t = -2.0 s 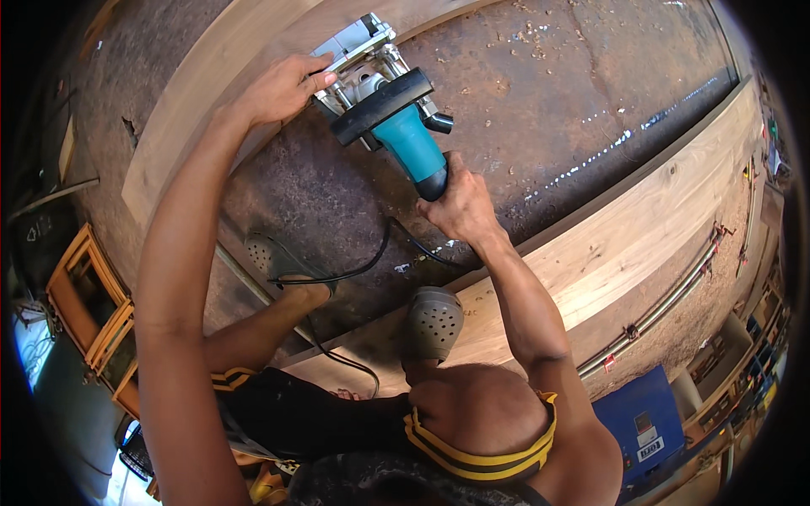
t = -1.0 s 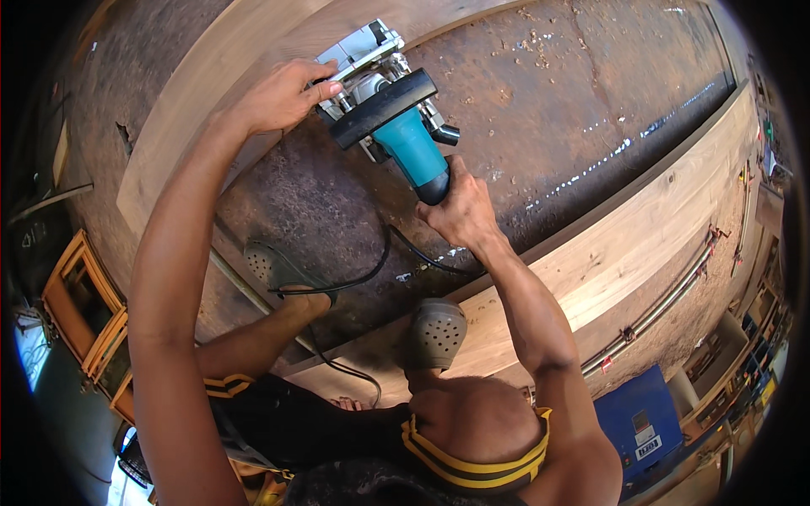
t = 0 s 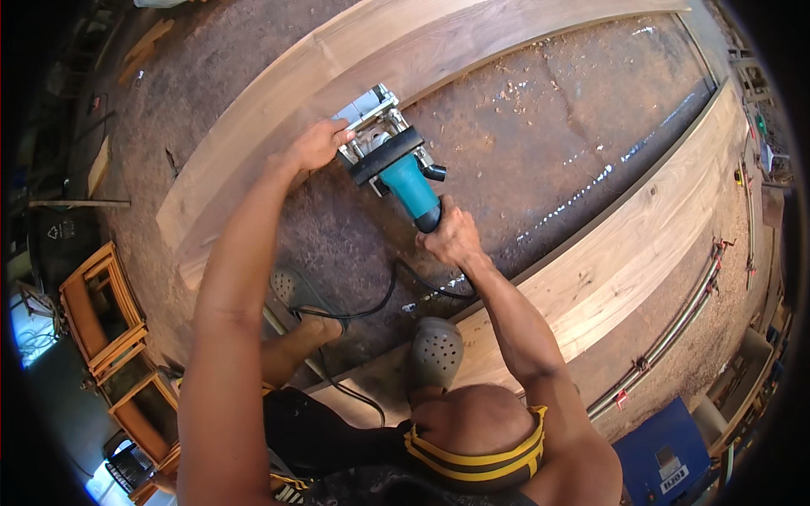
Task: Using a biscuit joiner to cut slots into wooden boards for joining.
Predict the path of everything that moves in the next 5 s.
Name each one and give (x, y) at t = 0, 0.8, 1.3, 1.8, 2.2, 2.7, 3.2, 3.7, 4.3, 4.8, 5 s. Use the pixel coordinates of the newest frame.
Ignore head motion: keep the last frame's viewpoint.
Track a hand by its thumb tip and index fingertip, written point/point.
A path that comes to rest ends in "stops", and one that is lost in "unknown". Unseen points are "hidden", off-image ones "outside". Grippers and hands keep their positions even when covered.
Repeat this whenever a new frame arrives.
teal corded biscuit joiner: (390, 161) (425, 159) (575, 83) (583, 99) (555, 92) (571, 109) (549, 81) (542, 79) stops
left hand: (349, 134)/(347, 129) (384, 123)/(379, 120) (538, 37)/(525, 32) (545, 55)/(535, 49) (522, 54)/(511, 55) (540, 74)/(533, 63) (518, 43)/(507, 40) (509, 45)/(497, 41) stops
right hand: (421, 236)/(439, 207) (456, 243)/(473, 213) (604, 181)/(615, 152) (613, 172)/(616, 147) (582, 162)/(584, 138) (593, 176)/(593, 155) (577, 150)/(579, 130) (575, 149)/(577, 128) (575, 149)/(576, 129) (573, 145)/(577, 131) (570, 144)/(574, 129)

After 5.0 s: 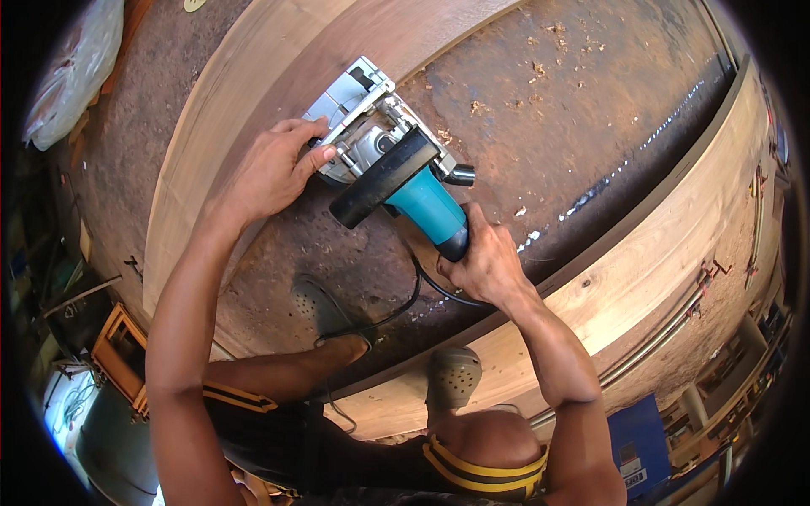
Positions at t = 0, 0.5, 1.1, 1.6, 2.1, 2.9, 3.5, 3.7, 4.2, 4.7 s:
teal corded biscuit joiner: (394, 175) (388, 175) (541, 207) (645, 70) (612, 54) (607, 30) (604, 30) (601, 27) (598, 24) (592, 17)
left hand: (328, 148)/(322, 125) (326, 145)/(324, 121) (410, 139)/(402, 110) (602, 25)/(585, 17) (570, 10)/(559, 8) outside outside stops
right hand: (445, 258)/(465, 219) (443, 258)/(466, 218) (592, 350)/(620, 275) (689, 165)/(680, 116) (659, 147)/(649, 103) (641, 121)/(637, 89) (642, 117)/(640, 93) (641, 116)/(638, 88) (640, 115)/(637, 87) (630, 101)/(632, 79)

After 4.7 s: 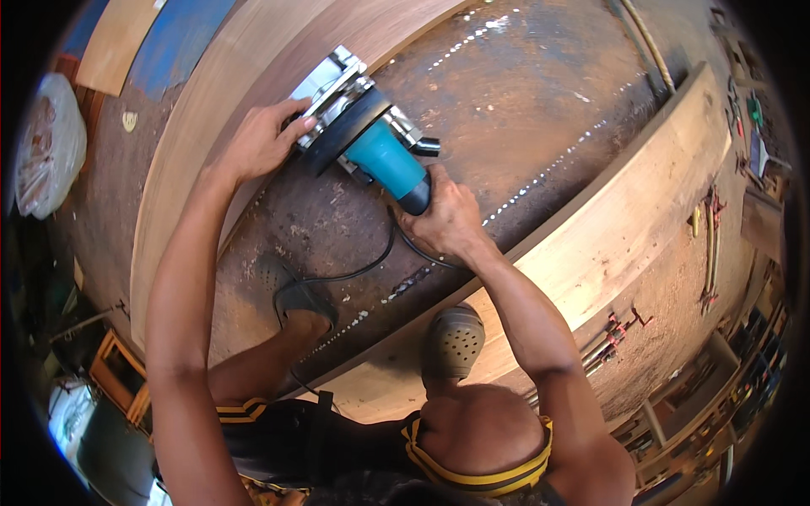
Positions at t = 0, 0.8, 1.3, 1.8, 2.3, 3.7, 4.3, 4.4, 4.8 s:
teal corded biscuit joiner: (358, 134) (488, 96) (483, 56) (565, 32) (554, 4) (548, 12) (544, 5) (543, 4) (544, 11)
left hand: (306, 122)/(304, 106) (429, 49)/(406, 52) (396, 41)/(389, 31) outside outside outside outside stops
right hand: (404, 214)/(427, 176) (534, 214)/(548, 165) (585, 148)/(571, 98) (607, 120)/(605, 88) (598, 87)/(598, 65) (595, 89)/(595, 70) (589, 80)/(591, 63) (587, 78)/(590, 61) (588, 86)/(592, 69)

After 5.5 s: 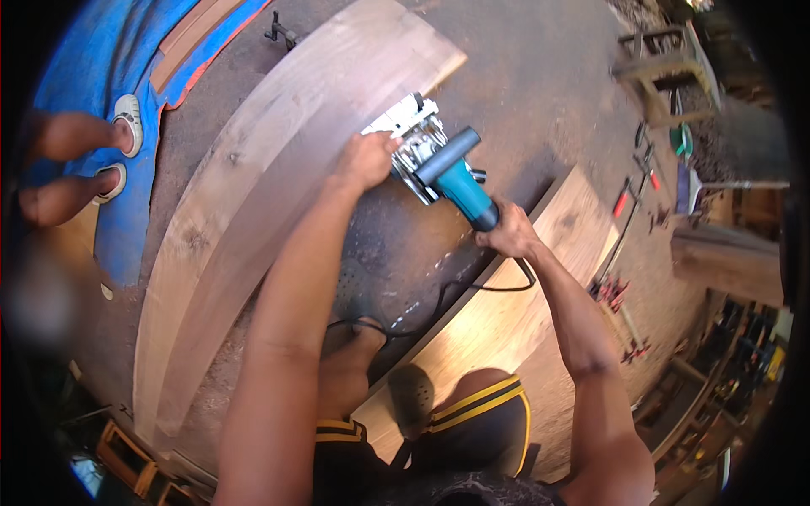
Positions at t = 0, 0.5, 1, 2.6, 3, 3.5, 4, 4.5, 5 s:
teal corded biscuit joiner: (444, 163) (467, 130) (454, 119) (452, 113) (451, 118) (464, 114) (466, 127) (521, 166) hidden
left hand: (398, 139)/(391, 142) (424, 107)/(412, 105) (417, 100)/(396, 91) (419, 100)/(396, 93) (427, 95)/(405, 87) (487, 111)/(459, 107) (496, 123)/(466, 118) (582, 181)/(520, 143) unknown
right hand: (480, 240)/(488, 208) (502, 200)/(505, 172) (498, 187)/(500, 161) (490, 176)/(492, 150) (493, 186)/(497, 161) (469, 162)/(498, 146) (490, 171)/(507, 150) (584, 250)/(582, 197) unknown

